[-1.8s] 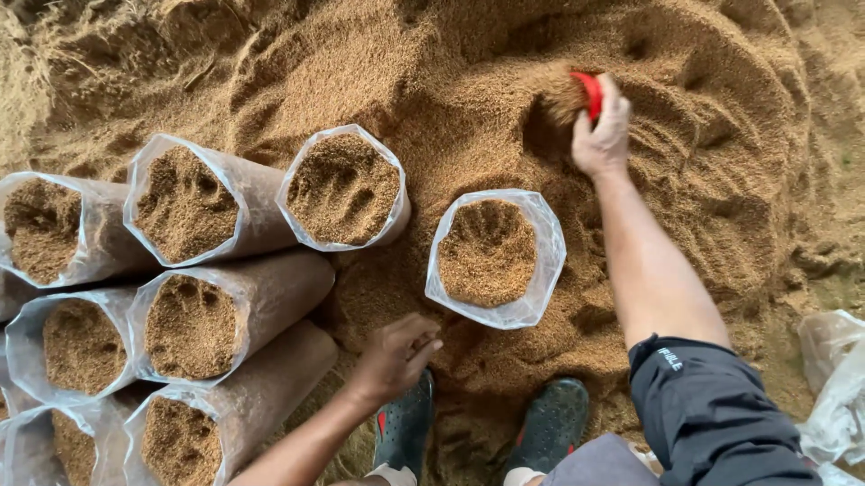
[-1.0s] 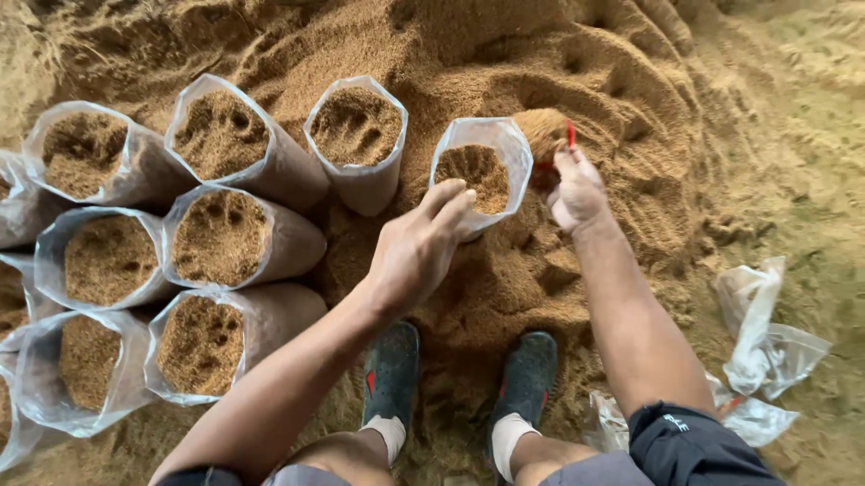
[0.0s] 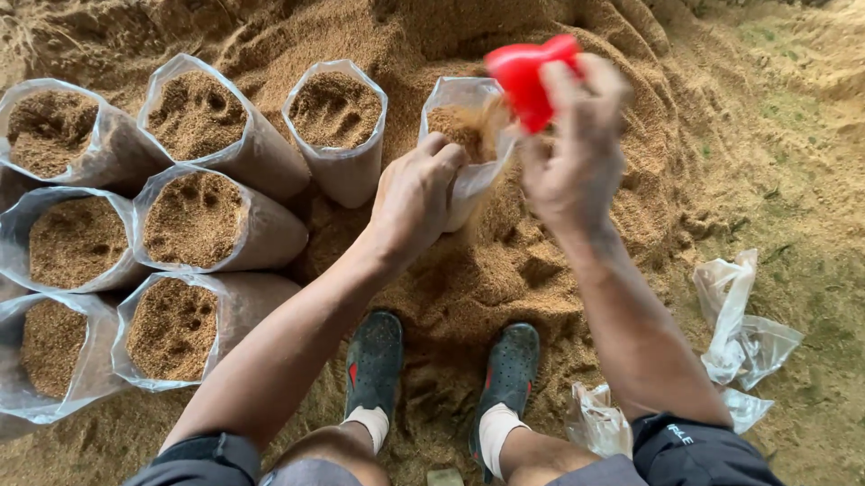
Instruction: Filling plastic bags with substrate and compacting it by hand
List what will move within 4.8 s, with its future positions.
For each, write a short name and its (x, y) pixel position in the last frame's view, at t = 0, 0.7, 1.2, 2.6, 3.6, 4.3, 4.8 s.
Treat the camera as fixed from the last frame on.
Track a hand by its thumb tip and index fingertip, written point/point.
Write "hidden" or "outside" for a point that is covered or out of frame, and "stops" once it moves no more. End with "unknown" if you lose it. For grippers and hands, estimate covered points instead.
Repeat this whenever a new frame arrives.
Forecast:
red plastic scoop: (530, 78) (544, 181) stops
clear plastic bag of substrate: (468, 146) (464, 155) (460, 144) (453, 152) (453, 159) (453, 162) (457, 155)
left hand: (459, 168)/(457, 167) (434, 159)/(392, 115) (414, 140)/(415, 115) (413, 152)/(401, 127) (416, 114)/(421, 97) (409, 131)/(418, 121) (418, 123)/(440, 118)
right hand: (518, 112)/(554, 62) (511, 177)/(538, 117) (435, 211)/(431, 175) (462, 187)/(456, 178) (459, 200)/(472, 206) (450, 195)/(467, 205) (436, 200)/(443, 184)

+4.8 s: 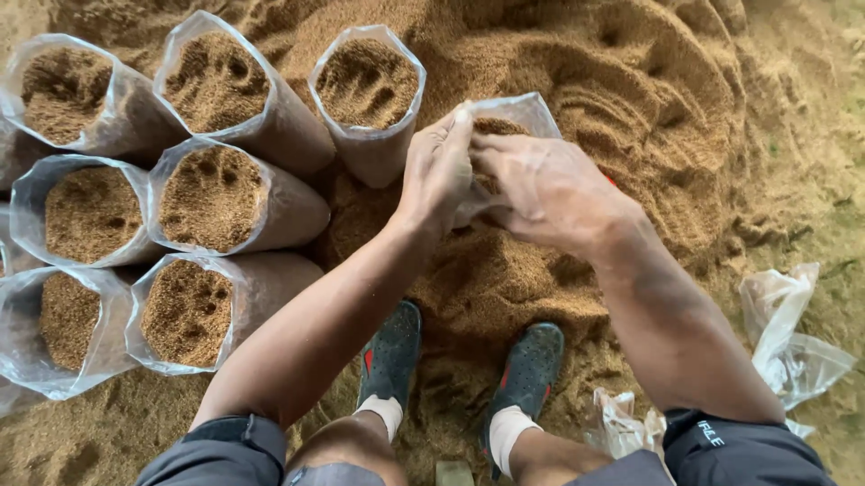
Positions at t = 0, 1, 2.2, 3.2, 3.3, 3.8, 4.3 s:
red plastic scoop: (610, 182) (610, 182) (613, 153) (584, 114) (609, 87) (555, 60) (589, 132)
clear plastic bag of substrate: (500, 149) (490, 151) (490, 151) (492, 142) (499, 135) (500, 129) (483, 143)
left hand: (460, 110)/(485, 104) (485, 182)/(448, 121) (467, 225)/(411, 168) (466, 158)/(469, 167) (476, 145)/(468, 164) (520, 149)/(486, 133) (455, 171)/(452, 172)
right hand: (472, 197)/(480, 178) (568, 129)/(558, 129) (624, 176)/(634, 142) (597, 124)/(581, 121) (616, 104)/(599, 99) (544, 90)/(577, 33) (585, 137)/(599, 126)

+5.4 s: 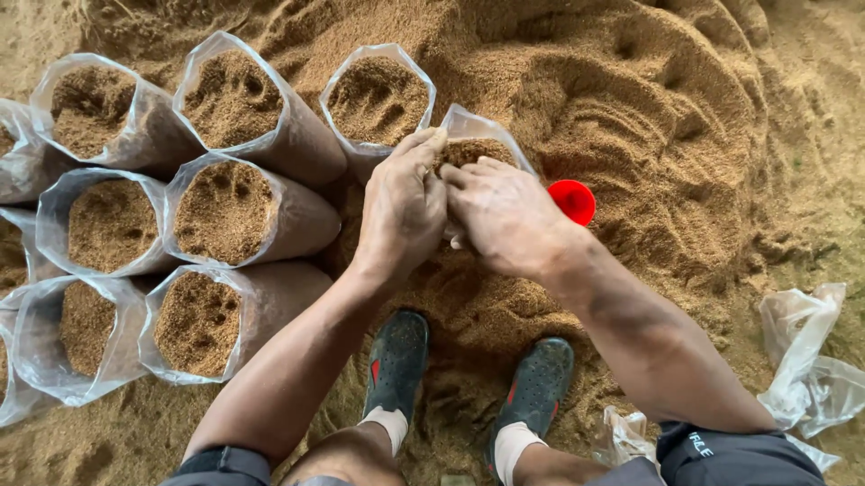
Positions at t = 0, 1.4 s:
left hand: (429, 177)/(453, 127) (426, 151)/(437, 157)
right hand: (455, 237)/(452, 188) (475, 212)/(465, 196)

